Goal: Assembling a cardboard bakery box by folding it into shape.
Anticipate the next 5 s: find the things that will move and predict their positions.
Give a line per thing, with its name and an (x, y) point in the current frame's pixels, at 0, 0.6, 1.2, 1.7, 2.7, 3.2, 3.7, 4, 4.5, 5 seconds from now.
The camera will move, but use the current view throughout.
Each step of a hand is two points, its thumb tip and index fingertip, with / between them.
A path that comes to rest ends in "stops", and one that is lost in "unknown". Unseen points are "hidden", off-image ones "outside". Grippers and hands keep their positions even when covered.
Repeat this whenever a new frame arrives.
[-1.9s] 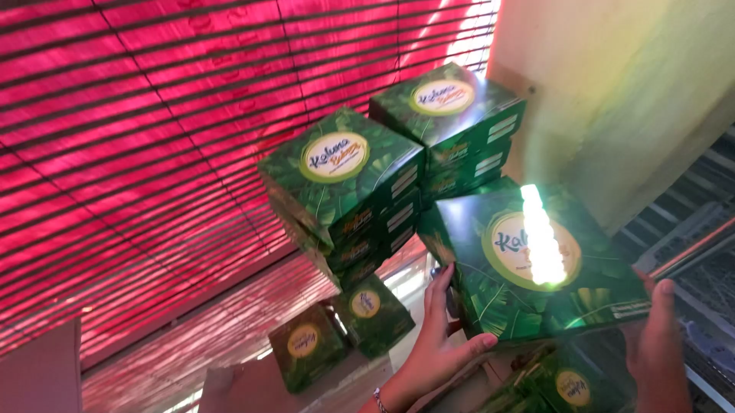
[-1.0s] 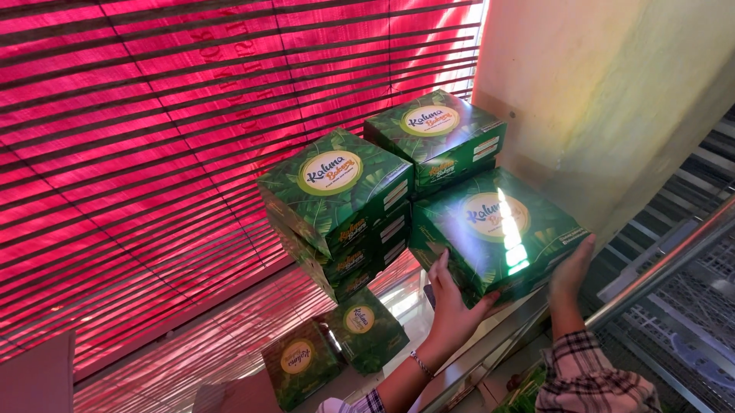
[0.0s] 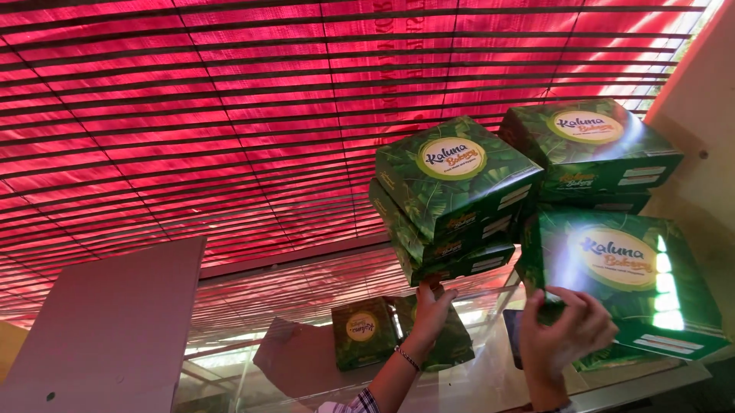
assembled green Kaluna Bakery box: (614, 275) (650, 264) (539, 268) stops
cardboard box blank, grey inside and green printed outside: (113, 333) (113, 333) (113, 333) (113, 333) (113, 333) (113, 333) outside (52, 391) (45, 391) (207, 357)
left hand: (454, 292)/(436, 277) (554, 340)/(552, 315) (428, 330)/(442, 314) (242, 410)/(246, 392) outside outside outside outside outside outside/(205, 406)
right hand: (542, 293)/(552, 295) (600, 314)/(614, 318) (583, 331)/(590, 327) (340, 334)/(338, 326) outside/(217, 389) outside/(217, 394) (183, 410)/outside (203, 373)/(205, 368) (237, 286)/(229, 275) (379, 294)/(367, 299)

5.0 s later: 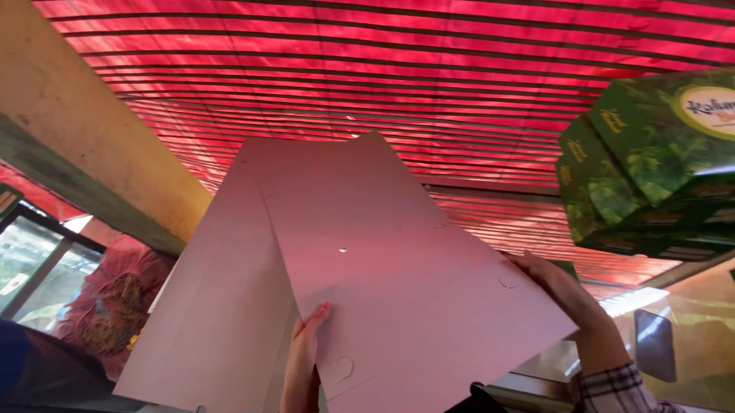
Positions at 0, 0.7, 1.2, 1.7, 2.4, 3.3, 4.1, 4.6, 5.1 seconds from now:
cardboard box blank, grey inside and green printed outside: (385, 264) (363, 270) (372, 279) (358, 275) (395, 286) (357, 282) (359, 289) (367, 286) (385, 276)
left hand: (324, 307)/(327, 304) (427, 335)/(439, 332) (465, 332)/(457, 292) (462, 337)/(453, 299) (391, 313)/(383, 276) unknown
right hand: (529, 257)/(505, 259) (514, 289)/(508, 277) (521, 298)/(533, 252) (455, 277)/(471, 240) (548, 266)/(545, 263) (389, 280)/(398, 247) (597, 321)/(582, 307) (430, 327)/(428, 286) (440, 318)/(442, 280)

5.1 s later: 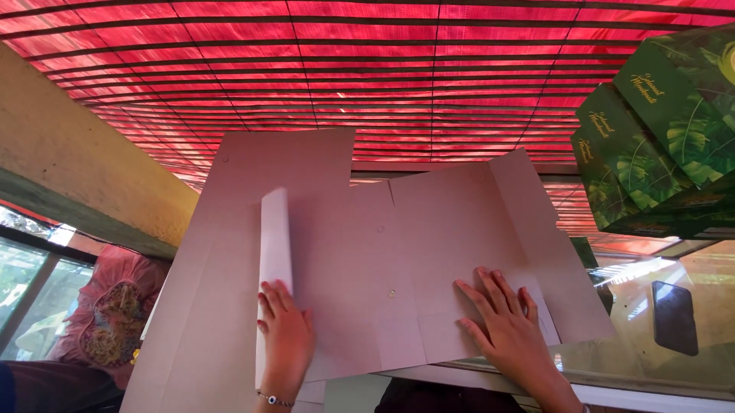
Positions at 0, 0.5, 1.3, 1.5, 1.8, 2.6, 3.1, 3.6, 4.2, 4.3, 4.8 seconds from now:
cardboard box blank, grey inside and green printed outside: (396, 275) (400, 276) (397, 269) (403, 266) (438, 254) (448, 268) (427, 279) (403, 281) (378, 229) (378, 230) (369, 229)
left hand: (298, 311)/(269, 278) (296, 276)/(278, 250) (226, 280)/(256, 270) (267, 290)/(280, 276) (358, 266)/(347, 237) (406, 279)/(394, 246) (294, 292)/(311, 270) (261, 354)/(256, 338) (345, 314)/(338, 305) (358, 330)/(350, 333) (376, 359)/(367, 361)
right hand: (463, 323)/(463, 282) (462, 326)/(462, 282) (456, 317)/(454, 276) (422, 319)/(400, 272) (409, 312)/(397, 294) (507, 351)/(490, 325) (389, 354)/(365, 305) (586, 300)/(612, 269) (492, 316)/(485, 311) (492, 318)/(483, 321) (522, 230)/(540, 210)

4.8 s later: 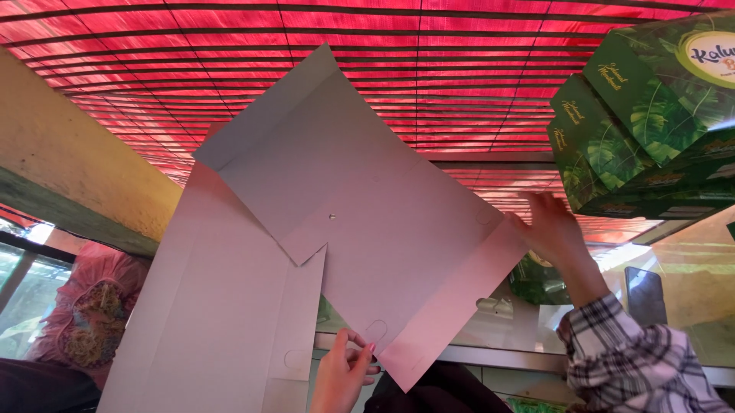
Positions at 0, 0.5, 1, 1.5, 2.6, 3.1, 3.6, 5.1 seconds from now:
cardboard box blank, grey inside and green printed outside: (362, 218) (377, 220) (386, 215) (374, 218) (374, 214) (381, 222) (373, 216) (401, 222)
left hand: (371, 345)/(362, 347) (395, 344)/(388, 333) (373, 330)/(379, 319) (371, 358)/(357, 316) (410, 340)/(420, 324) (356, 311)/(311, 286) (380, 281)/(358, 258) (360, 287)/(355, 273)
right hand: (513, 214)/(530, 195) (533, 219)/(538, 214) (542, 244)/(544, 242) (503, 278)/(518, 254) (508, 224)/(509, 215) (466, 232)/(483, 194) (426, 259)/(430, 219) (498, 216)/(462, 194)

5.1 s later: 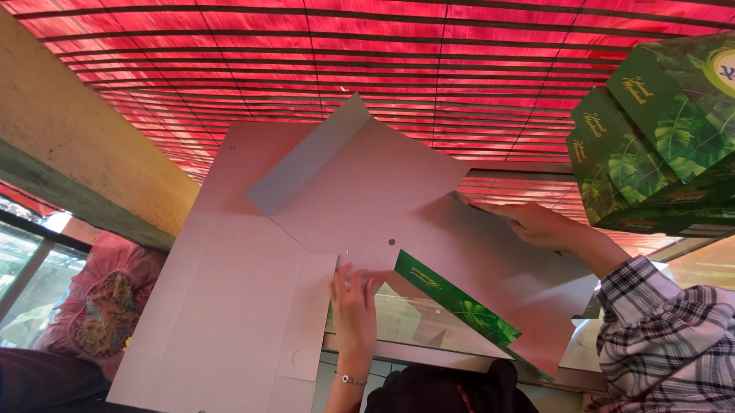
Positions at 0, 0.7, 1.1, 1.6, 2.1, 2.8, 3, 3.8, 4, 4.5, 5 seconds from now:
cardboard box blank, grey inside and green printed outside: (413, 224) (435, 226) (419, 231) (401, 243) (394, 258) (393, 244) (391, 243) (401, 249) (415, 257) (402, 257) (402, 267)
left hand: (370, 286)/(366, 272) (349, 272)/(341, 263) (347, 273)/(357, 278) (347, 327)/(351, 318) (348, 350)/(358, 371) (418, 338)/(408, 294) (419, 339)/(409, 294) (423, 349)/(418, 300) (434, 374)/(440, 334) (344, 338)/(331, 311) (339, 341)/(308, 310)
right hand: (512, 223)/(477, 199) (554, 229)/(532, 201) (525, 217)/(505, 192) (411, 364)/(390, 305) (410, 301)/(384, 291) (396, 199)/(378, 178) (402, 207)/(379, 172) (421, 229)/(396, 200) (412, 214)/(403, 206) (356, 223)/(342, 178) (354, 220)/(339, 213)

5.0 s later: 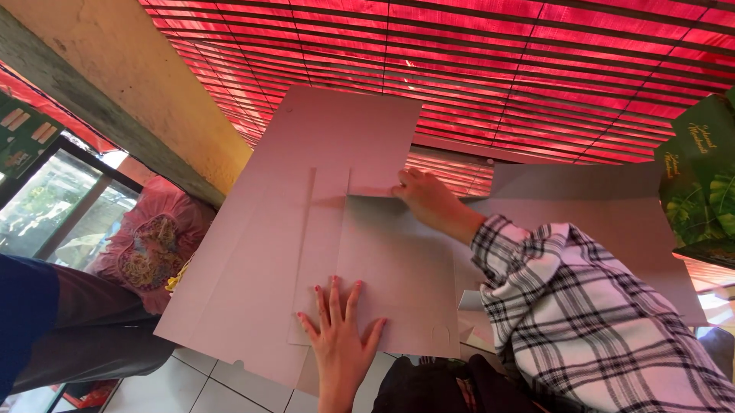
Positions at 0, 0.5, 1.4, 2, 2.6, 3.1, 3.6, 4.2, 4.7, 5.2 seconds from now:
cardboard box blank, grey inside and green printed outside: (454, 258) (463, 260) (457, 255) (461, 257) (474, 252) (476, 256) (473, 245) (478, 238) stops
left hand: (382, 319)/(356, 283) (367, 359)/(365, 294) (376, 297)/(366, 262) (388, 263)/(355, 243) (397, 262)/(358, 238) (303, 321)/(288, 281) (305, 332)/(312, 296) (317, 297)/(313, 291) (324, 276)/(308, 260) (323, 275)/(309, 259)
right hand: (407, 203)/(392, 193) (402, 233)/(383, 202) (392, 236)/(375, 207) (394, 241)/(377, 208) (430, 232)/(403, 198) (445, 224)/(430, 194) (427, 195)/(425, 192) (339, 192)/(340, 164) (343, 229)/(341, 212) (357, 231)/(347, 211)

